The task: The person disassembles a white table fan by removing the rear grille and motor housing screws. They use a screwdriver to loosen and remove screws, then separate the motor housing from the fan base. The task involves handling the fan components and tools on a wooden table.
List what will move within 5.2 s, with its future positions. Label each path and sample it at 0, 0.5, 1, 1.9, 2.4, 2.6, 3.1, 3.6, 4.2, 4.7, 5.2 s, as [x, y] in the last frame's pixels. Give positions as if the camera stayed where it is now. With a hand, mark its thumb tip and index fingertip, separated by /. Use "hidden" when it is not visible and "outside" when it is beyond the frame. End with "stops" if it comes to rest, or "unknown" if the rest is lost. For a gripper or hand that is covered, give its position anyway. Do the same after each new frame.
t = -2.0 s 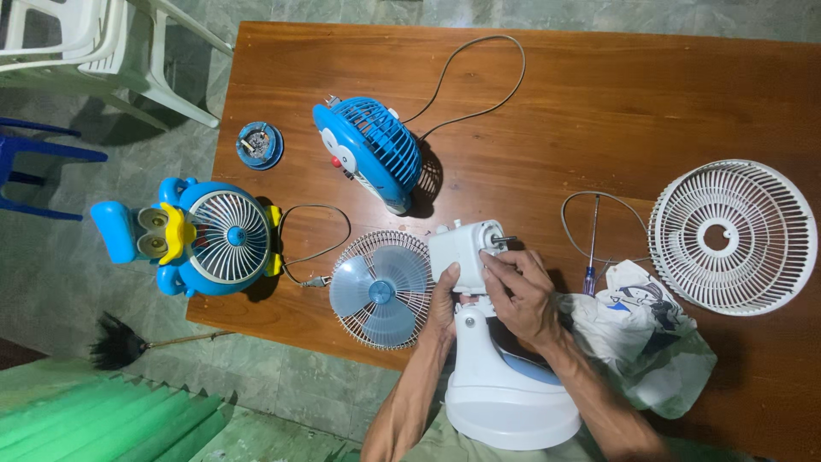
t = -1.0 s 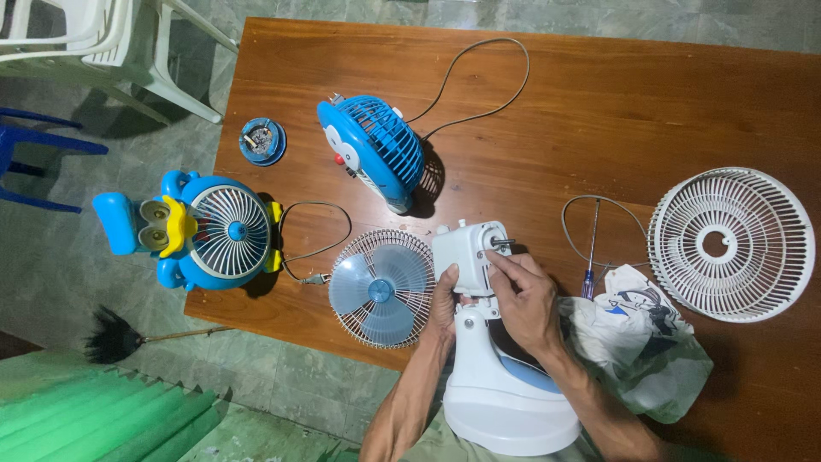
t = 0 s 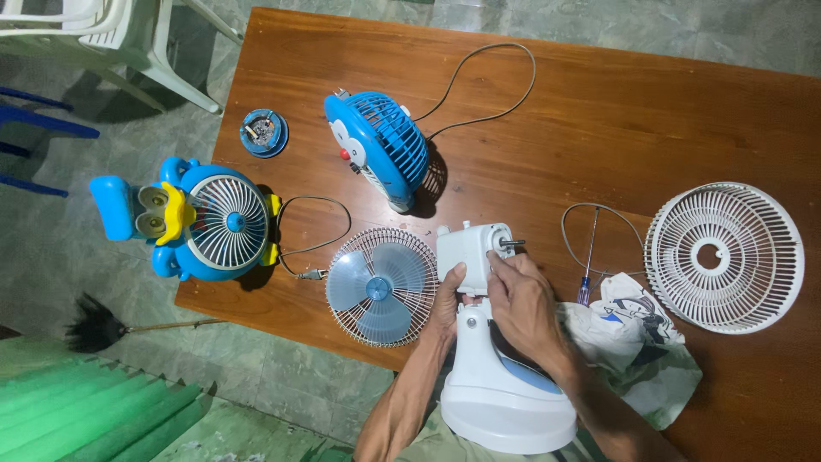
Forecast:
right hand: [493, 279]/[491, 255] [496, 276]/[495, 254] [500, 275]/[497, 255] [499, 280]/[492, 256] [502, 270]/[489, 260] [512, 275]/[502, 256] [505, 277]/[489, 255] [510, 276]/[495, 255] [504, 271]/[497, 261] [500, 276]/[492, 258] [500, 279]/[491, 263]

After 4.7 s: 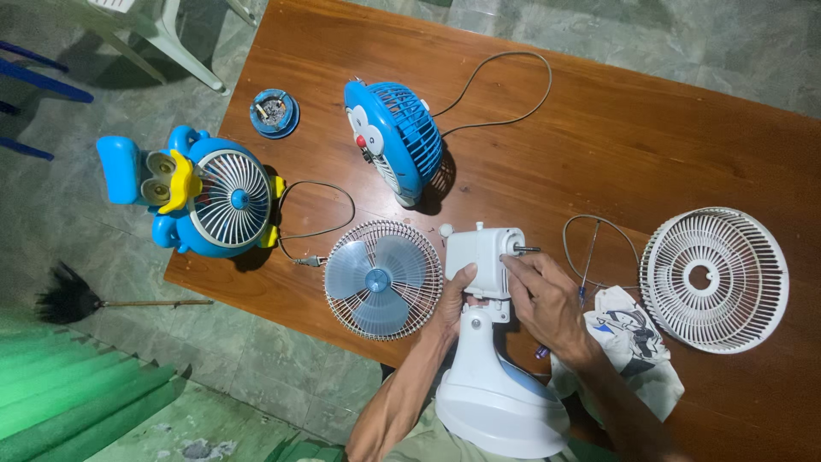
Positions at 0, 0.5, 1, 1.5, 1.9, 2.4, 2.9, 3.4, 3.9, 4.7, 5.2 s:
white table fan body: [481, 339] [480, 339] [482, 339] [474, 338] [477, 338] [491, 330] [491, 329] [494, 326] stops
long purple-handled screwdriver: [586, 267] [586, 267] [586, 267] [586, 267] [586, 267] [586, 267] [586, 267] [604, 262] [621, 266] [609, 277] [611, 288]
left hand: [473, 268]/[486, 256] [472, 268]/[486, 256] [475, 269]/[485, 254] [447, 264]/[481, 238] [444, 260]/[483, 236] [470, 258]/[503, 246] [477, 260]/[514, 269] [485, 260]/[513, 269] [483, 260]/[519, 274] [477, 265]/[502, 283] [498, 280]/[477, 279]
right hand: [512, 276]/[506, 258] [512, 279]/[505, 262] [514, 279]/[507, 261] [545, 285]/[544, 269] [552, 288]/[550, 273] [487, 290]/[516, 247] [575, 272]/[577, 265] [590, 271]/[597, 273] [607, 277]/[625, 254] [591, 273]/[578, 275] [587, 283]/[583, 285]

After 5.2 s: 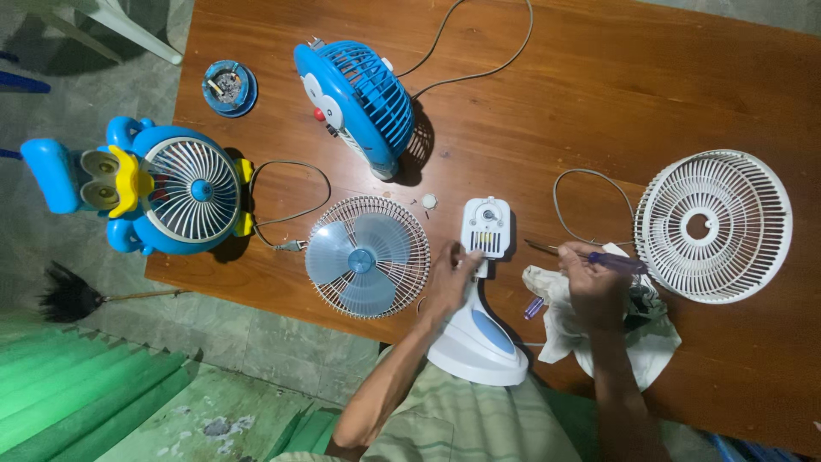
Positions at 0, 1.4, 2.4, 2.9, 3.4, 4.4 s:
white table fan body: [475, 293] [478, 288] [469, 291] [478, 289] [479, 285] [570, 270]
long purple-handled screwdriver: [590, 257] [558, 262] [597, 252] [580, 255] [592, 256] [691, 320]
left hand: [476, 251]/[458, 249] [507, 249]/[457, 210] [483, 242]/[472, 237] [494, 243]/[479, 235] [497, 241]/[478, 226] [566, 320]/[602, 278]
right hand: [569, 248]/[566, 250] [519, 247]/[522, 246] [560, 226]/[548, 230] [552, 222]/[546, 216] [566, 229]/[556, 225] [615, 253]/[591, 232]

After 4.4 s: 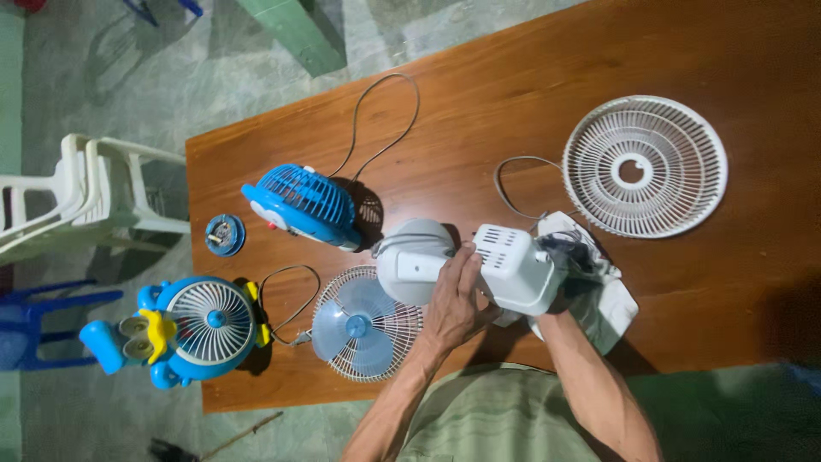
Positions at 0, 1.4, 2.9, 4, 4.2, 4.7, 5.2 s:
white table fan body: [472, 264] [442, 225] [438, 226] [436, 221] [436, 221] [435, 214] [435, 214]
long purple-handled screwdriver: [564, 261] [533, 221] [471, 270] [457, 270] [493, 277] [498, 328] [500, 333]
left hand: [495, 308]/[475, 257] [434, 256]/[402, 175] [425, 251]/[383, 178] [423, 188]/[401, 150] [398, 190]/[383, 155] [476, 265]/[488, 271] [477, 277]/[485, 273]
right hand: [504, 236]/[482, 229] [481, 184]/[465, 173] [473, 260]/[473, 226] [453, 261]/[452, 231] [482, 259]/[479, 244] [477, 300]/[475, 288] [509, 276]/[481, 284]

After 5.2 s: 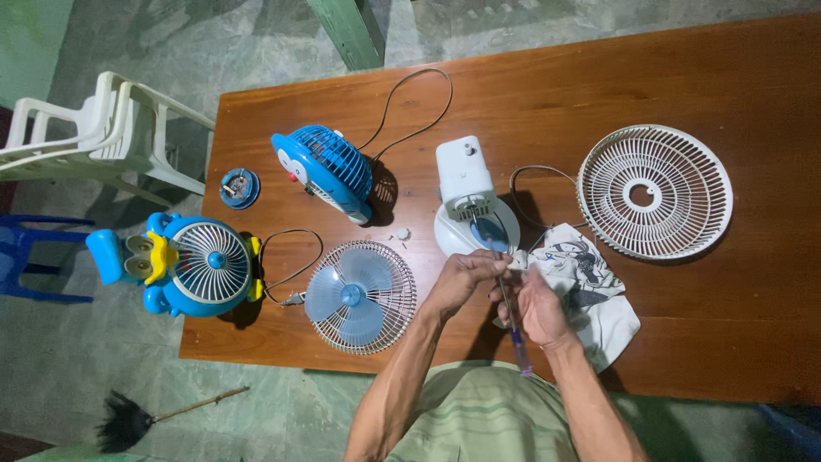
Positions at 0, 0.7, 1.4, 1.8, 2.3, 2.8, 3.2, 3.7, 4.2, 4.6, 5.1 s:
long purple-handled screwdriver: [512, 321] [518, 284] [505, 266] [504, 278] [493, 276] [494, 276] [504, 278] [508, 276] [501, 259] [501, 258] [490, 278]
left hand: [500, 264]/[507, 264] [467, 227]/[436, 144] [459, 218]/[438, 142] [458, 218]/[441, 143] [455, 219]/[435, 141] stops
right hand: [529, 268]/[502, 273] [506, 248]/[509, 225] [495, 240]/[497, 215] [489, 240]/[491, 220] [482, 240]/[483, 224] [482, 236]/[481, 225] [488, 234]/[476, 237] [487, 232]/[491, 239] [492, 235]/[502, 244] [492, 232]/[493, 241] [481, 231]/[475, 241]

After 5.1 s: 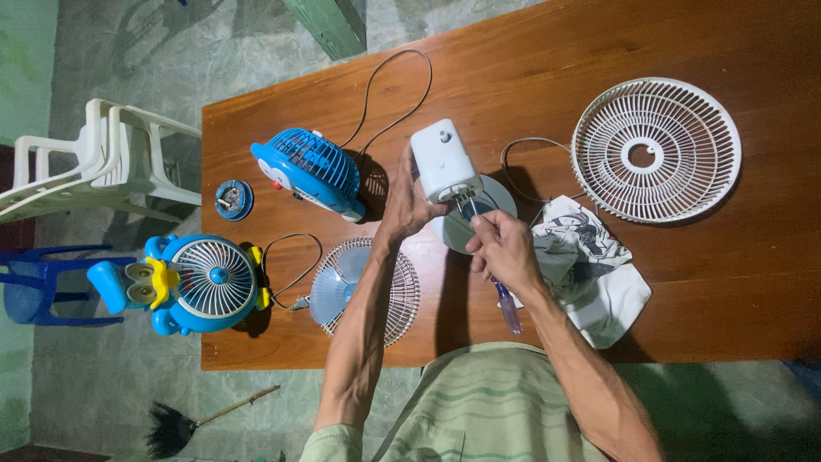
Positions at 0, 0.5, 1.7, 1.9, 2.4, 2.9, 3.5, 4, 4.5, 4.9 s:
long purple-handled screwdriver: [494, 266] [510, 264] [510, 263] [507, 263] [504, 267] [507, 262] [508, 264] [505, 267] [503, 266] [495, 267]
right hand: [477, 218]/[472, 229] [490, 215]/[477, 228] [486, 208]/[475, 225] [485, 205]/[472, 224] [478, 207]/[470, 222] [477, 203]/[480, 215] [473, 203]/[469, 215] [476, 203]/[462, 219] [475, 203]/[469, 216] [470, 200]/[468, 218]

